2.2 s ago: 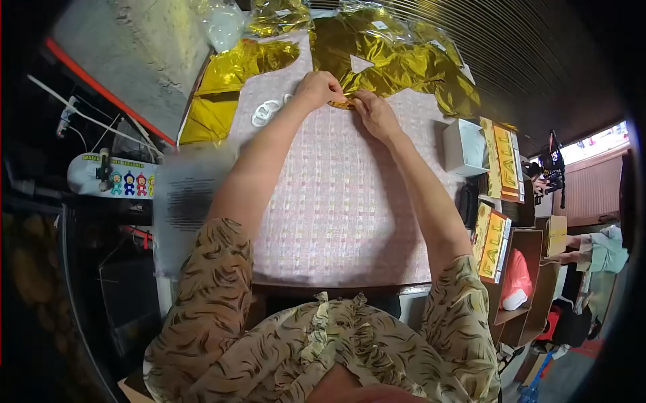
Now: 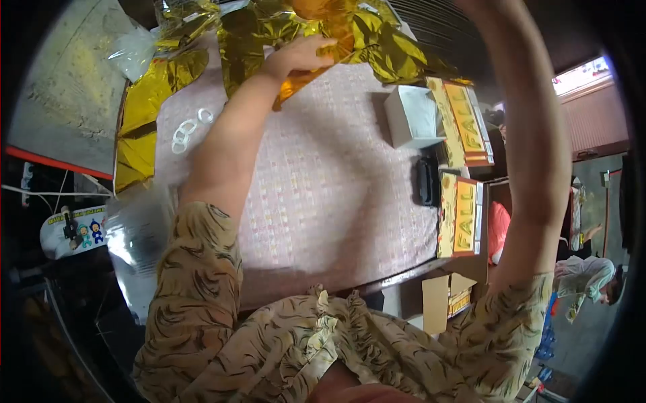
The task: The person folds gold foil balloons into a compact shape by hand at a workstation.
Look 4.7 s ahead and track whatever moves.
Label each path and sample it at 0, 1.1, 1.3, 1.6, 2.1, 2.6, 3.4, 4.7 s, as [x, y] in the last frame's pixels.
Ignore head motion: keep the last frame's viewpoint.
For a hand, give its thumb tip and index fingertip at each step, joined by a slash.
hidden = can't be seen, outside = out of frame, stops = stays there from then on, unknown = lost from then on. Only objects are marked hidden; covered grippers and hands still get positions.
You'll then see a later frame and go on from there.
gold foil letter A balloon: hidden [295, 223] [289, 207] [279, 204] [274, 198] [287, 205] [276, 199] [276, 199]
stack of clear printed plastic bags: [139, 247] [139, 247] [139, 247] [139, 247] [139, 247] [139, 247] [167, 257] [160, 256]
bunch of white ribbon coils: [188, 132] [208, 108] [200, 112] [190, 119] stops

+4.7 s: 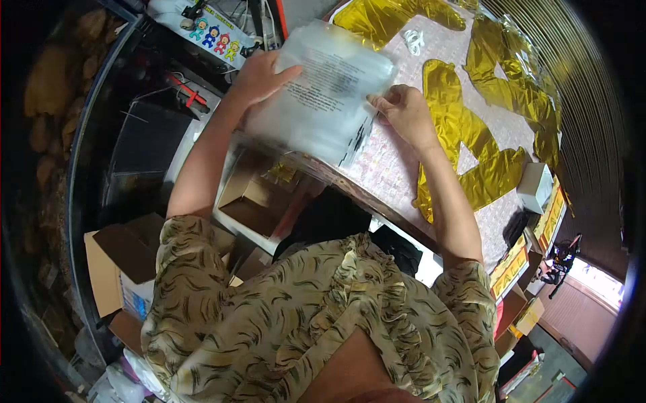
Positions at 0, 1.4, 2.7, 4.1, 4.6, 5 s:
stack of clear printed plastic bags: [323, 93] [307, 94] [311, 102] [322, 105] stops
gold foil letter L balloon: [384, 15] [384, 15] [384, 15] [386, 9] [384, 7] outside
left hand: [298, 71]/[289, 63] [292, 54]/[298, 59] [316, 114]/[317, 70] [346, 8]/[333, 1] outside/[338, 0] outside/[351, 2]
right hand: [374, 98]/[383, 102] [367, 90]/[367, 94] [359, 74]/[380, 50] [394, 58]/[408, 33] [397, 43]/[406, 40] [368, 13]/[384, 13]

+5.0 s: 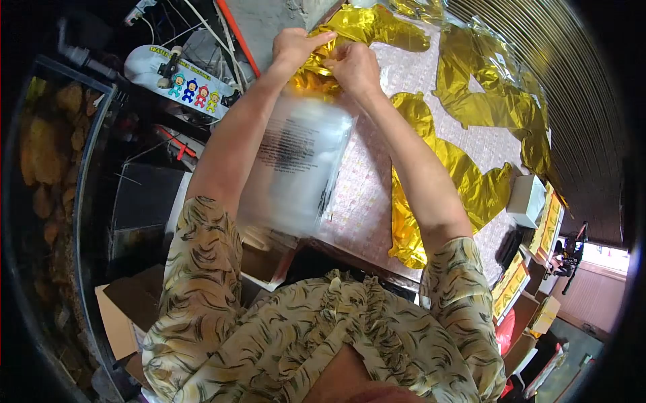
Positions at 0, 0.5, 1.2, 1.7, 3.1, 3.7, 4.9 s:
gold foil letter A balloon: [454, 181] [454, 181] [454, 181] [454, 181] [454, 181] [454, 181] [417, 202]
gold foil letter L balloon: [348, 32] [340, 48] [381, 15] hidden [472, 180] [472, 178] [465, 189]
left hand: [333, 36]/[304, 49] [319, 53]/[316, 53] [353, 11]/[360, 27] [393, 9]/[427, 25] [458, 51]/[439, 45] [453, 26]/[446, 14] [427, 123]/[439, 117]
right hand: [319, 62]/[337, 56] [354, 46]/[360, 53] [400, 8]/[403, 2] [567, 75]/[568, 57] [442, 255]/[444, 249] [445, 254]/[444, 246] [451, 231]/[461, 215]

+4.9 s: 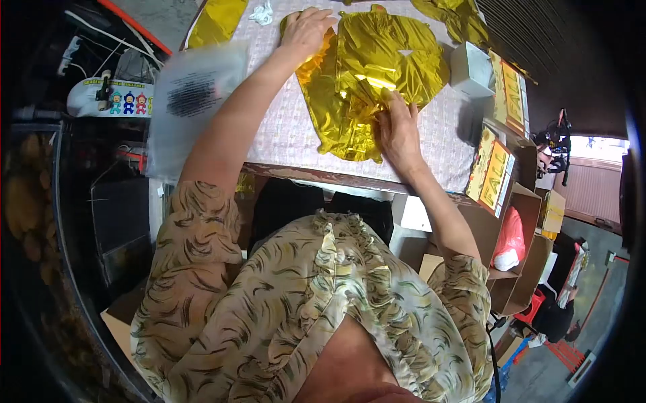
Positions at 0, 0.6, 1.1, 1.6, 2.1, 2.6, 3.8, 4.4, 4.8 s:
gold foil letter A balloon: [321, 89] [315, 74] [318, 96] [314, 98] [320, 111] [319, 116] [300, 42] [297, 37] [297, 37]
gold foil letter L balloon: [382, 69] [380, 60] [371, 77] [366, 85] [366, 88] [366, 91] [370, 66] [381, 63] [412, 65]
left hand: [322, 29]/[332, 19] [323, 22]/[323, 7] [330, 49]/[322, 26] [325, 52]/[321, 34] [320, 82]/[316, 61] [320, 82]/[316, 62] [329, 86]/[330, 69] [352, 70]/[353, 59] [505, 44]/[507, 43]
right hand: [384, 113]/[387, 93] [380, 103]/[383, 82] [384, 100]/[383, 92] [368, 136]/[368, 115] [368, 140]/[363, 132] [369, 148]/[364, 139] unknown

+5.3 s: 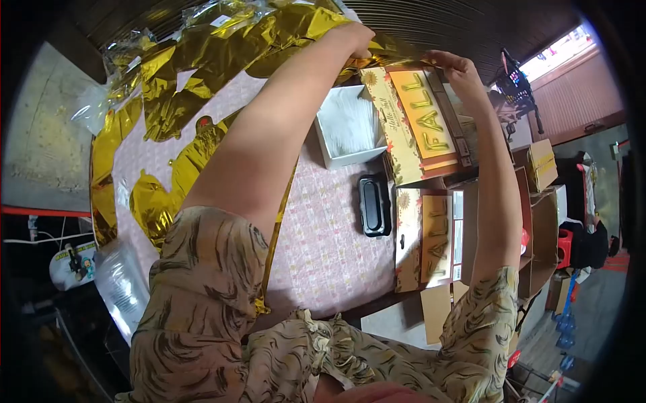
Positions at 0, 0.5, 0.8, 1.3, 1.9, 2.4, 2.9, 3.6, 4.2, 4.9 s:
gold foil letter A balloon: [151, 201] [151, 201] [151, 201] [151, 201] [151, 201] [151, 201] [151, 201] [151, 201] [151, 201] [205, 254]
gold foil letter F balloon: [389, 52] [353, 30] outside [249, 278] [224, 277] [223, 241] [218, 236] [222, 234] [204, 239] [210, 242]
left hand: [367, 56]/[373, 36] [339, 0]/outside outside outside/[270, 385] [141, 240]/[159, 217] [190, 157]/[182, 134] [174, 221]/[169, 208] [214, 245]/[206, 223] [170, 227]/[169, 214] [178, 230]/[171, 215]
right hand: [444, 72]/[425, 54] [433, 71]/[426, 56] outside unknown

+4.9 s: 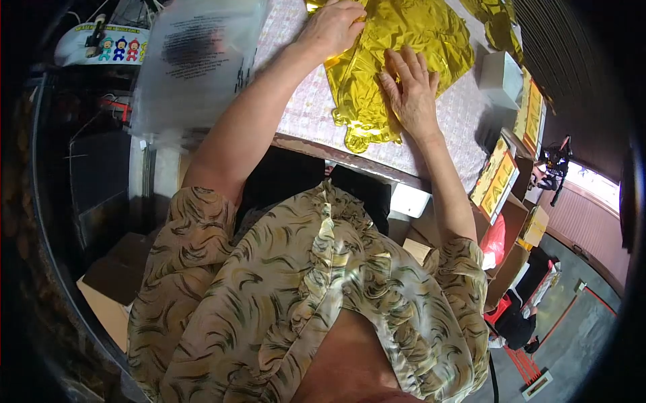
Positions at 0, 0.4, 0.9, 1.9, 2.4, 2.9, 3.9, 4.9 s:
gold foil letter A balloon: [333, 65] [331, 74] [329, 76] outside outside outside outside [382, 23]
gold foil letter F balloon: [389, 55] [382, 69] [384, 70] [401, 57] [399, 51] [398, 51] [396, 51] [398, 56]
left hand: [361, 24]/[363, 10] [366, 23]/[365, 8] [374, 38]/[372, 20] [372, 40]/[371, 21] [372, 40]/[371, 21] [372, 41]/[370, 21] [377, 45]/[375, 26] [349, 1]/[322, 12]

